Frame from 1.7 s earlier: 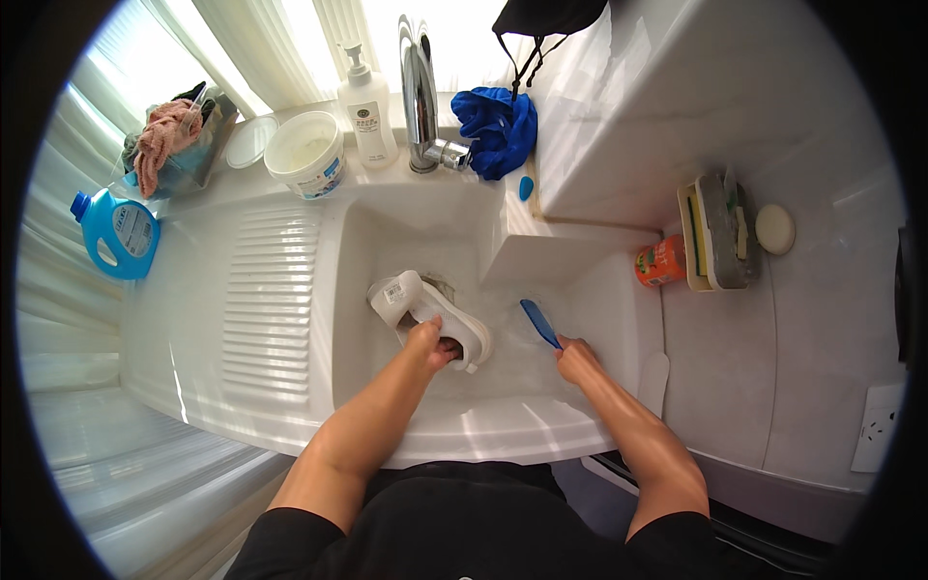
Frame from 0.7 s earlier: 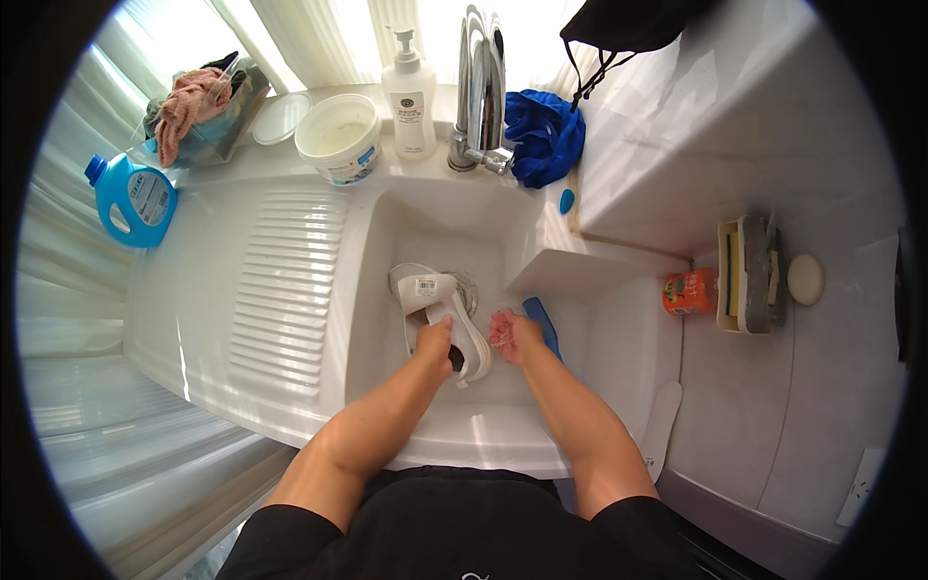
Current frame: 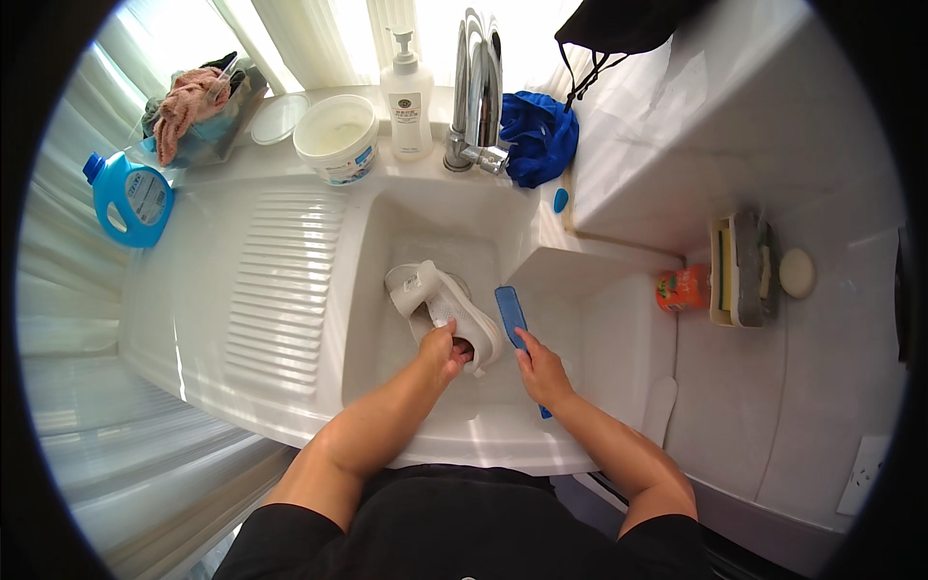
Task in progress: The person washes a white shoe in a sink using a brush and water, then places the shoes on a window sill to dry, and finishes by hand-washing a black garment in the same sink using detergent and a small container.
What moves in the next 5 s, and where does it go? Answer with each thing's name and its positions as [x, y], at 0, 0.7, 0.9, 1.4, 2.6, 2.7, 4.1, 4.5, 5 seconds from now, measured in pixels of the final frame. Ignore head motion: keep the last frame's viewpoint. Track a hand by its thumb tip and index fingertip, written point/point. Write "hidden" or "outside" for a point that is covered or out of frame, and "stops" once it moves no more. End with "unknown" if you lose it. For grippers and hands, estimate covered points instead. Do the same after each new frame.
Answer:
white shoe: [451, 312] [456, 313] [448, 312] [468, 307] [445, 301] [445, 299] [456, 326] [454, 313] [434, 277]
blue scrub brush: [522, 344] [545, 349] [504, 359] [503, 321] [533, 345] [516, 358] [470, 346] [472, 332] [483, 345]
left hand: [454, 320]/[459, 320] [452, 322]/[462, 325] [457, 321]/[468, 323] [460, 298]/[442, 308] [435, 327]/[428, 324] [430, 321]/[421, 319] [441, 288]/[418, 292] [424, 286]/[441, 297] [387, 251]/[407, 243]
right hand: [519, 359]/[518, 335] [536, 350]/[535, 332] [512, 367]/[508, 347] [484, 335]/[502, 300] [536, 359]/[535, 339] [524, 370]/[519, 349] [478, 362]/[473, 342] [462, 343]/[457, 323] [494, 365]/[484, 342]

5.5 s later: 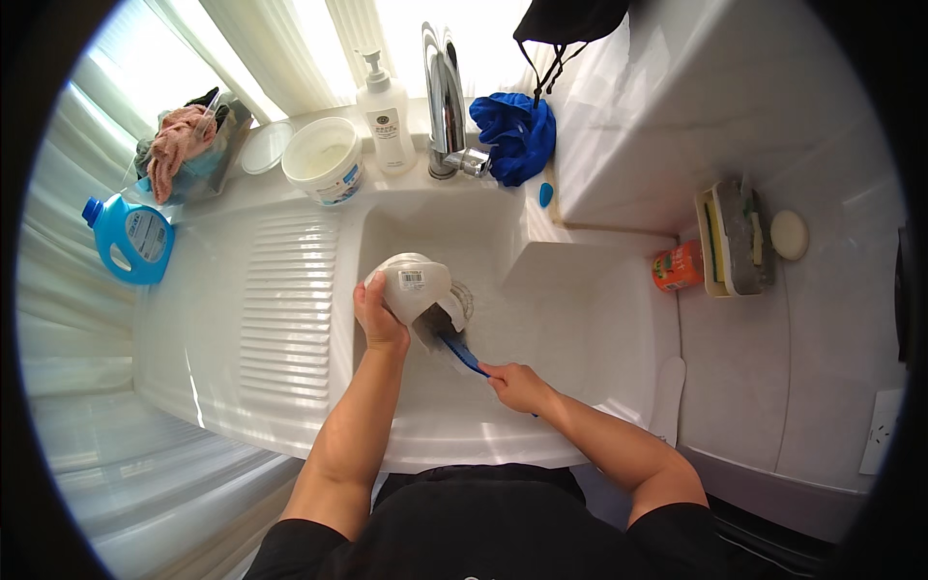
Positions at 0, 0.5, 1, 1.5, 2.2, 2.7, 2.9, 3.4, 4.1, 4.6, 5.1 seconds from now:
white shoe: [420, 294] [440, 303] [431, 332] [457, 343] [462, 341] [459, 343] [462, 340] [449, 274] [432, 293] stops
blue scrub brush: [477, 365] [495, 331] [495, 367] [477, 322] [468, 308] [471, 296] [491, 306] [542, 331] [494, 362] [464, 320] [505, 324]
left hand: [376, 276]/[387, 269] [414, 318]/[401, 299] [407, 339]/[415, 339] [450, 302]/[417, 285] [451, 309]/[419, 287] [446, 312]/[416, 290] [449, 308]/[421, 287] [453, 303]/[420, 237] [459, 324]/[423, 330] [433, 319]/[439, 325] [435, 326]/[415, 335]
right hand: [498, 378]/[480, 362] [511, 361]/[495, 331] [518, 372]/[501, 367] [488, 335]/[485, 317] [478, 319]/[472, 301] [478, 309]/[474, 293] [491, 311]/[487, 298] [554, 340]/[544, 325] [500, 374]/[494, 356] [469, 337]/[462, 312] [508, 343]/[508, 324]

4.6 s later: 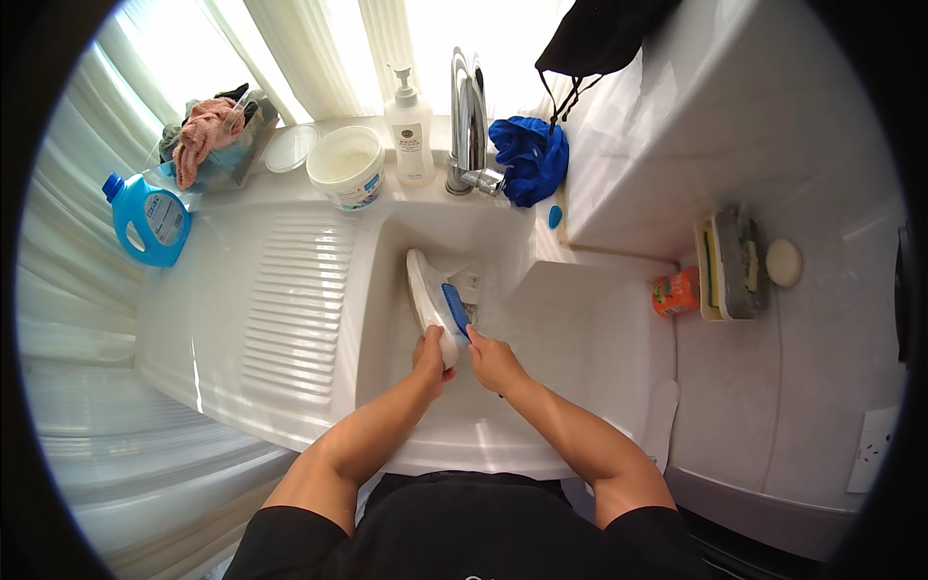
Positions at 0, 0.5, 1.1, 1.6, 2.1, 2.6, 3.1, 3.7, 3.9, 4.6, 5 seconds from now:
white shoe: [436, 304] [437, 306] [443, 307] [442, 311] [455, 300] [432, 303] [442, 311] [439, 301] stops
blue scrub brush: [468, 332] [508, 340] [483, 363] [514, 368] [491, 334] [510, 350] [524, 349] [529, 355] [494, 372] [498, 380] [500, 380]
left hand: [439, 329]/[443, 336] [439, 336]/[419, 344] [451, 324]/[446, 336] [435, 318]/[447, 330] [444, 304]/[474, 308] [411, 311]/[448, 312] [422, 317]/[458, 327] [460, 334]/[415, 330] [457, 331]/[419, 330] stops
right hand: [472, 348]/[467, 324] [510, 357]/[511, 339] [483, 374]/[480, 355] [517, 385]/[515, 363] [501, 363]/[498, 332] [518, 369]/[512, 343] [528, 360]/[525, 341] [528, 365]/[528, 350] [498, 380]/[494, 363] [504, 393]/[496, 376] [506, 392]/[497, 375]

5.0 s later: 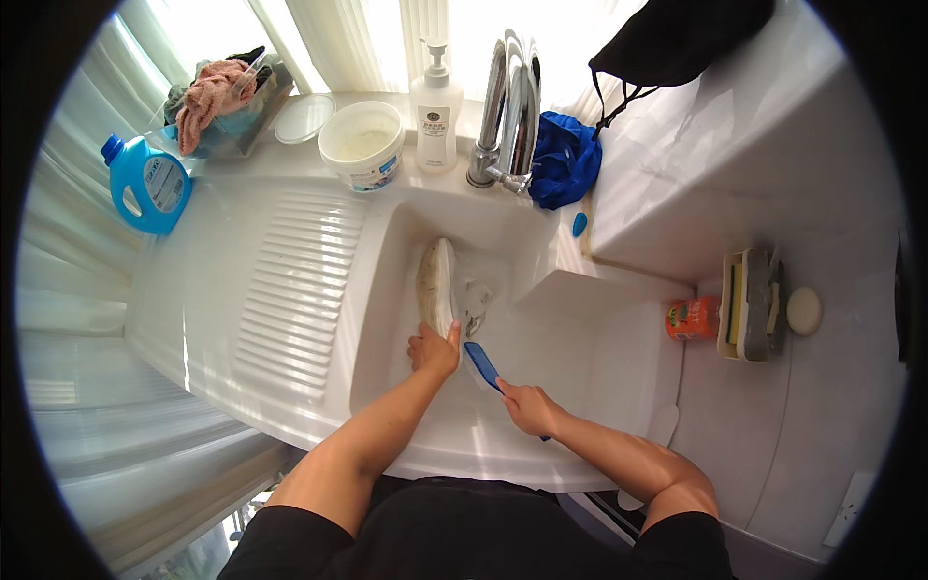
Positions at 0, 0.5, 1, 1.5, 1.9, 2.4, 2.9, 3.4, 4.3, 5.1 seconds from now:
white shoe: [442, 294] [440, 295] [440, 294] [439, 297] [441, 299] [426, 296] [453, 294] [420, 263] [449, 308] [438, 307]
blue scrub brush: [499, 383] [499, 377] [486, 374] [506, 376] [509, 364] [494, 362] [473, 375] [475, 335] [488, 364] [512, 371]
left hand: [456, 326]/[420, 326] [452, 322]/[419, 322] [451, 318]/[420, 323] [450, 317]/[421, 321] [446, 318]/[425, 321] [458, 321]/[416, 323] [432, 322]/[416, 302] [431, 303]/[411, 287] [430, 302]/[411, 297] [409, 298]/[401, 293]
right hand: [504, 396]/[496, 378] [503, 393]/[498, 372] [489, 383]/[485, 362] [517, 383]/[510, 366] [513, 375]/[511, 359] [505, 372]/[490, 361] [485, 380]/[468, 363] [483, 342]/[469, 327] [495, 368]/[486, 349] [517, 371]/[508, 361]

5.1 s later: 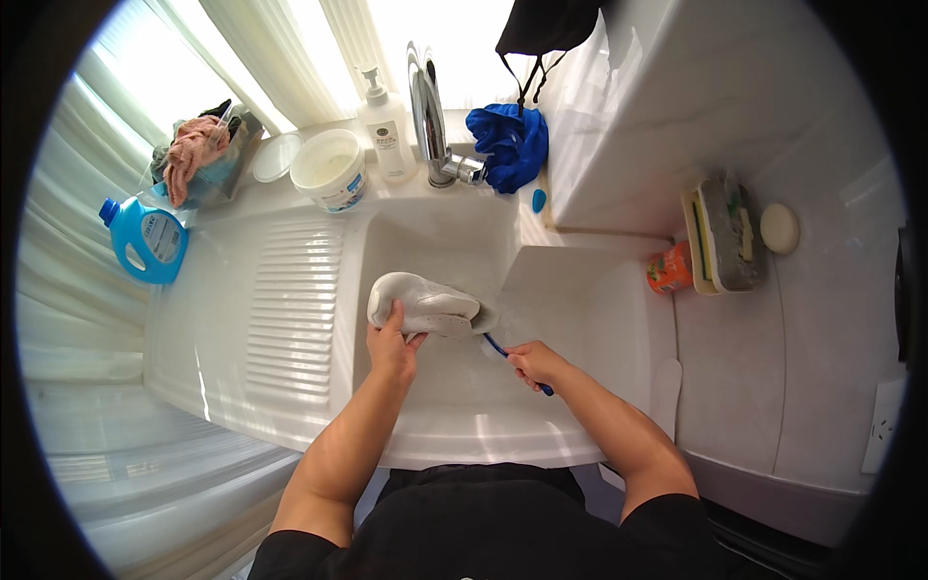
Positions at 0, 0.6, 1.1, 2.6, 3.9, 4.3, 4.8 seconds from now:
white shoe: [425, 306] [459, 333] [446, 327] [438, 295] [421, 287] [418, 289] [416, 295]
blue scrub brush: [509, 357] [518, 358] [506, 384] [535, 338] [485, 330] [464, 333] [501, 341]
left hand: [395, 301]/[389, 298] [508, 374]/[487, 370] [470, 363]/[473, 355] [443, 320]/[446, 327] [396, 291]/[416, 286] [390, 293]/[407, 286] [381, 297]/[392, 285]
right hand: [513, 356]/[504, 348] [525, 361]/[516, 352] [516, 401]/[508, 375] [529, 350]/[530, 333] [480, 355]/[478, 325] [473, 363]/[469, 331] [499, 356]/[498, 334]

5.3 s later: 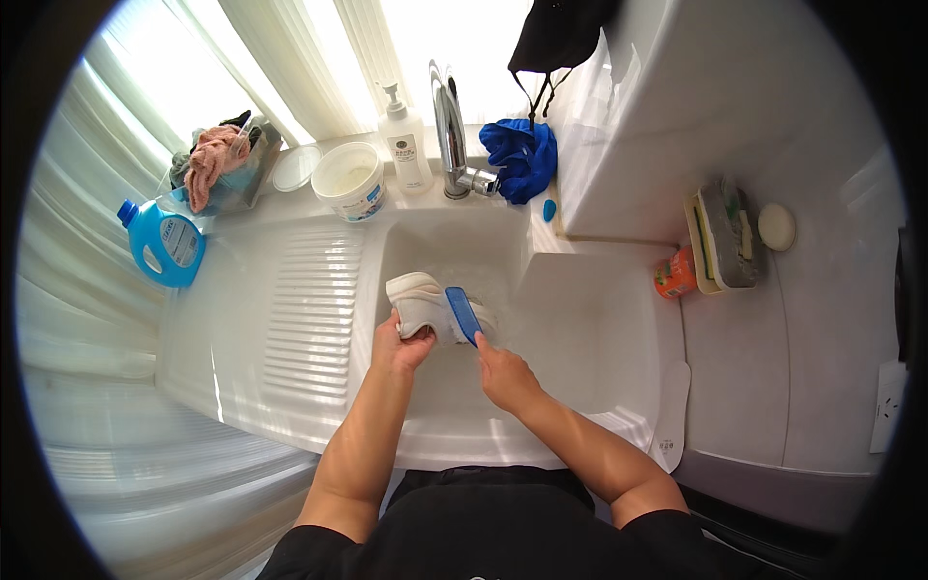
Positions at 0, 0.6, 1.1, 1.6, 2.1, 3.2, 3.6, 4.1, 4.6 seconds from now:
white shoe: [432, 309] [433, 314] [431, 309] [428, 305] [456, 308] [482, 347] [462, 324] [443, 315] [446, 286]
blue scrub brush: [477, 338] [545, 358] [455, 358] [524, 352] [561, 354] [555, 345] stops
left hand: [396, 305]/[409, 300] [391, 313]/[407, 304] [392, 307]/[407, 295] [388, 292]/[408, 289] [494, 363]/[474, 359] [475, 342]/[454, 328] [457, 325]/[431, 324] [450, 315]/[421, 318] [449, 302]/[416, 285]
right hand: [485, 358]/[481, 332] [541, 364]/[542, 346] [475, 380]/[469, 352] [530, 366]/[527, 345] [562, 368]/[565, 350] [495, 375]/[499, 381] [506, 329]/[497, 334] [473, 310]/[477, 325] [468, 311]/[463, 324]

